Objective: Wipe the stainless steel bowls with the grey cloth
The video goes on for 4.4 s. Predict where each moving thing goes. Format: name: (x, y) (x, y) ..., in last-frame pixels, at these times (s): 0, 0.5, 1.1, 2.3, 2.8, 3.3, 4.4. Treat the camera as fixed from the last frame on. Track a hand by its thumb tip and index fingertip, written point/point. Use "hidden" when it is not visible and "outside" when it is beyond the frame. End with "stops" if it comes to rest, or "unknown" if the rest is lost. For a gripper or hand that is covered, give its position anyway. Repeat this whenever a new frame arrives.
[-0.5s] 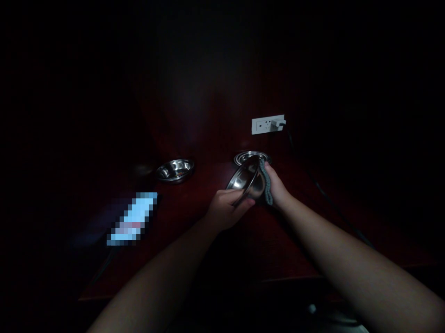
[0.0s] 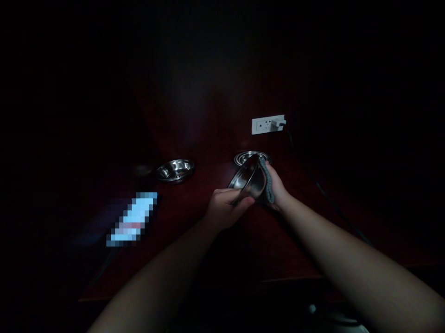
grey cloth: (267, 183) (268, 183) (257, 182) (270, 185) (266, 185) (263, 184) hidden
left hand: (254, 200)/(249, 206) (259, 207)/(261, 205) (254, 201)/(252, 202) (257, 210)/(258, 206) (258, 211)/(264, 192) (252, 203)/(259, 191) (254, 204)/(256, 198)
right hand: (265, 160)/(245, 167) (266, 161)/(250, 162) (255, 172)/(251, 157) (267, 159)/(247, 164) unknown

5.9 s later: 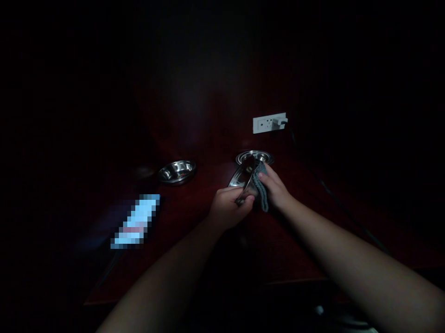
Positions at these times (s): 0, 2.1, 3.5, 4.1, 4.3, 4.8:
grey cloth: (260, 186) (270, 188) (269, 184) (252, 183) (254, 183) (262, 187)
left hand: (252, 198)/(251, 203) (251, 202)/(251, 208) (256, 201)/(259, 199) (251, 195)/(249, 196) (252, 197)/(248, 201) (257, 202)/(252, 204)
right hand: (258, 172)/(252, 164) (267, 163)/(246, 170) (268, 159)/(246, 164) (249, 180)/(250, 158) (248, 182)/(250, 158) (260, 164)/(246, 170)

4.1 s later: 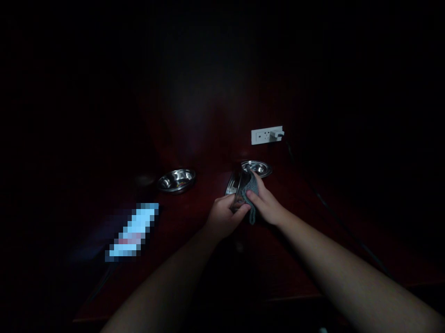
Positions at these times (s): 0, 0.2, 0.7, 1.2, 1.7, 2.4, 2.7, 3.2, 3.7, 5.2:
stainless steel bowl: (238, 188) (239, 188) (243, 192) (246, 184) (236, 184) (242, 191) (244, 194) (245, 192) stops
grey cloth: (250, 194) (252, 194) (260, 198) (259, 203) (253, 197) (252, 197) (258, 199) (264, 203) (263, 202) (255, 197)
left hand: (249, 206)/(247, 207) (250, 208)/(246, 212) (255, 213)/(250, 215) (251, 207)/(252, 205) (243, 203)/(242, 199) (251, 208)/(242, 213) (252, 212)/(244, 214) (252, 211)/(245, 213) (251, 209)/(247, 208) (252, 209)/(250, 211)
right hand: (247, 192)/(249, 170) (246, 194)/(248, 169) (258, 175)/(244, 181) (259, 174)/(239, 184) (253, 184)/(249, 174) (249, 186)/(246, 175) (256, 179)/(248, 177) (261, 173)/(239, 182) (261, 173)/(238, 183) (256, 178)/(250, 169)

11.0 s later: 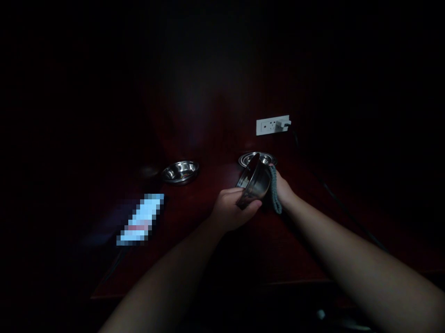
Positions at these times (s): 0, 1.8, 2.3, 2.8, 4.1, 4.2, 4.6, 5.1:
stainless steel bowl: (254, 180) (252, 183) (244, 178) (242, 181) (241, 183) (239, 182) (239, 178) (243, 172)
grey cloth: (275, 190) hidden (272, 184) (273, 183) (261, 185) (260, 184) (259, 181) (263, 178)
left hand: (260, 203)/(258, 205) (259, 202)/(256, 202) (253, 202)/(259, 196) (246, 203)/(259, 198) (248, 202)/(254, 200) (247, 202)/(255, 199) (241, 202)/(250, 189) (230, 182)/(213, 169)

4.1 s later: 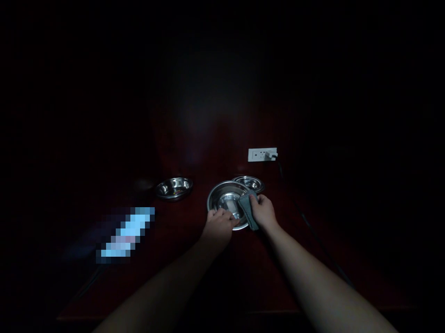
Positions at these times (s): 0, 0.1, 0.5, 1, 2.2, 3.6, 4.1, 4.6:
stainless steel bowl: (229, 204) (228, 204) (228, 200) (232, 195) (230, 199) (237, 208) (236, 202) (235, 201)
grey cloth: (248, 209) (247, 208) (247, 205) (251, 202) (248, 202) (253, 201) (250, 203) (251, 204)
left hand: (235, 225)/(241, 223) (233, 224)/(241, 222) (228, 223)/(237, 211) (219, 203)/(205, 189) (220, 210)/(215, 191) (229, 216)/(225, 193) (236, 219)/(218, 188) (234, 215)/(221, 191)

